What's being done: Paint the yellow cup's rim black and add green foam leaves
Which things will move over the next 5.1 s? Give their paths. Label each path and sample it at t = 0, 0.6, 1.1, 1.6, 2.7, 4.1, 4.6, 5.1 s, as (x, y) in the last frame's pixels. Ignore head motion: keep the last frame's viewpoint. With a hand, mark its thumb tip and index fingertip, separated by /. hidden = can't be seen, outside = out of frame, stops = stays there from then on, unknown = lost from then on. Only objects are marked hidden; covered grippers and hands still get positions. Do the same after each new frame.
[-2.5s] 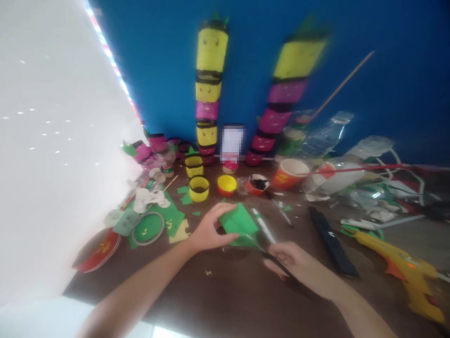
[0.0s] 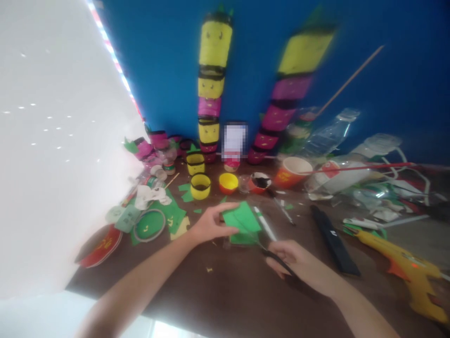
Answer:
left hand: (238, 233)/(239, 205) (238, 234)/(242, 207) (238, 238)/(243, 210) (239, 238)/(243, 210) (237, 231)/(238, 207) (238, 224)/(232, 207) (237, 221)/(228, 206) (238, 223)/(235, 217)
right hand: (266, 259)/(274, 265) (266, 261)/(274, 267) (265, 263)/(278, 268) (264, 263)/(283, 271) (266, 262)/(277, 268) stops

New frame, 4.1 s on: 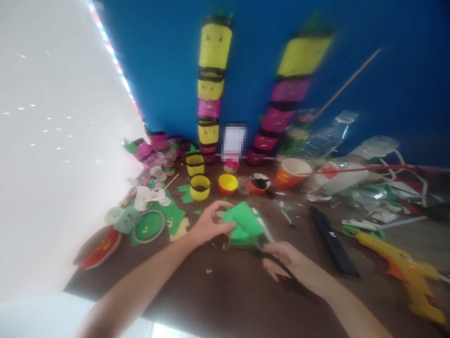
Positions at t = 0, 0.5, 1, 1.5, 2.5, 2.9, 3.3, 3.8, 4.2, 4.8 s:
black-handled scissors: (263, 253) (264, 253) (264, 254) (264, 253) (263, 248) stops
left hand: (238, 225)/(232, 208) (237, 223)/(227, 207) (238, 224)/(235, 218) (238, 226)/(234, 216) (240, 228)/(240, 220) stops
right hand: (262, 257)/(272, 267) (261, 257)/(274, 268) (262, 259)/(273, 269) (263, 257)/(276, 270) (257, 251)/(272, 264) (255, 251)/(269, 264) (255, 251)/(270, 264) (261, 245)/(273, 263) (256, 248)/(271, 263) (257, 246)/(273, 263)

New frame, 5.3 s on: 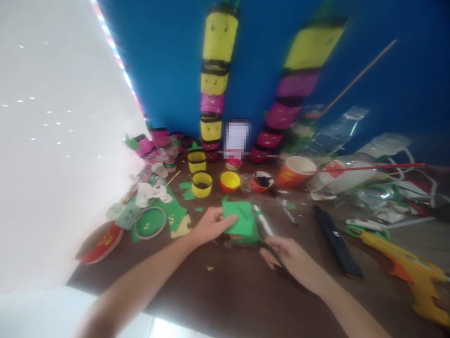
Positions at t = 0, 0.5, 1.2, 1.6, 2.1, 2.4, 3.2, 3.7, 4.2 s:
left hand: (237, 217)/(238, 221) (238, 221)/(236, 229) (239, 223)/(238, 230) (239, 223)/(239, 229) (239, 221)/(239, 226) (238, 219)/(237, 224) (237, 217)/(234, 220) (236, 217)/(234, 221) (235, 212)/(234, 216)

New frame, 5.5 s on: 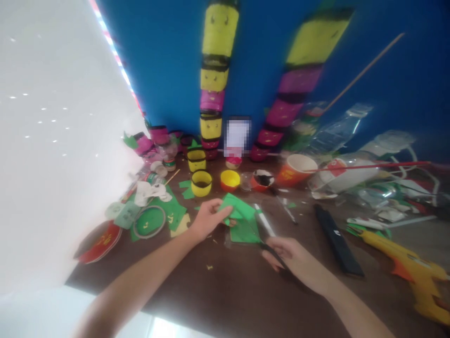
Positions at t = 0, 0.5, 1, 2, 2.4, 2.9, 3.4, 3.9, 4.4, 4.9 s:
green foam sheet: (237, 208) (238, 208) (239, 210) (240, 211) (242, 215) (246, 224) stops
left hand: (232, 207)/(229, 211) (233, 207)/(230, 211) (234, 210)/(229, 215) (234, 205)/(229, 213) (235, 210)/(230, 218) (238, 218)/(235, 228) (240, 219)/(239, 228) (238, 215)/(231, 225) (239, 215)/(230, 226) (238, 217)/(228, 226)

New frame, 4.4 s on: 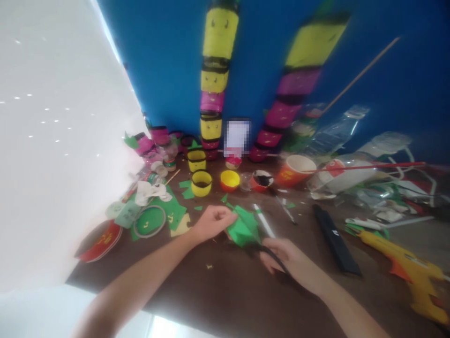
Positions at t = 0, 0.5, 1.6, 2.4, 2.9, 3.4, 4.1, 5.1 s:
right hand: (255, 253)/(272, 264) (255, 252)/(271, 263) (254, 254)/(271, 263) (252, 252)/(268, 262) (250, 248)/(263, 261) (250, 245)/(254, 258) (249, 246)/(255, 258) (249, 248)/(262, 260)

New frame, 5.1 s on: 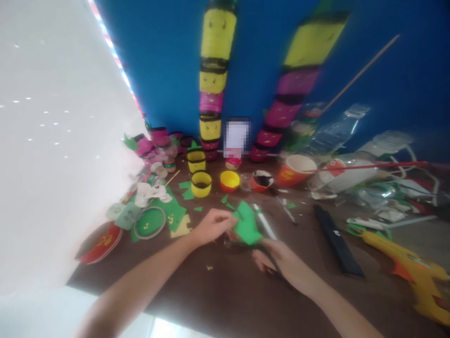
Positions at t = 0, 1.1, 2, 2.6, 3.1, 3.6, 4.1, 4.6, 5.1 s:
green foam sheet: (246, 223) (246, 227) (245, 229) (245, 231) (240, 228) (237, 223) (235, 220) (235, 220) (237, 230)
left hand: (240, 219)/(235, 233) (239, 220)/(234, 235) (237, 220)/(229, 235) (234, 218)/(224, 231) (235, 216)/(229, 225) (233, 211)/(226, 220) (232, 209)/(226, 218) (232, 209)/(225, 218) (236, 218)/(229, 225)
right hand: (249, 249)/(263, 262) (254, 248)/(264, 262) (251, 251)/(268, 264) (251, 250)/(265, 264) (251, 248)/(268, 262) stops

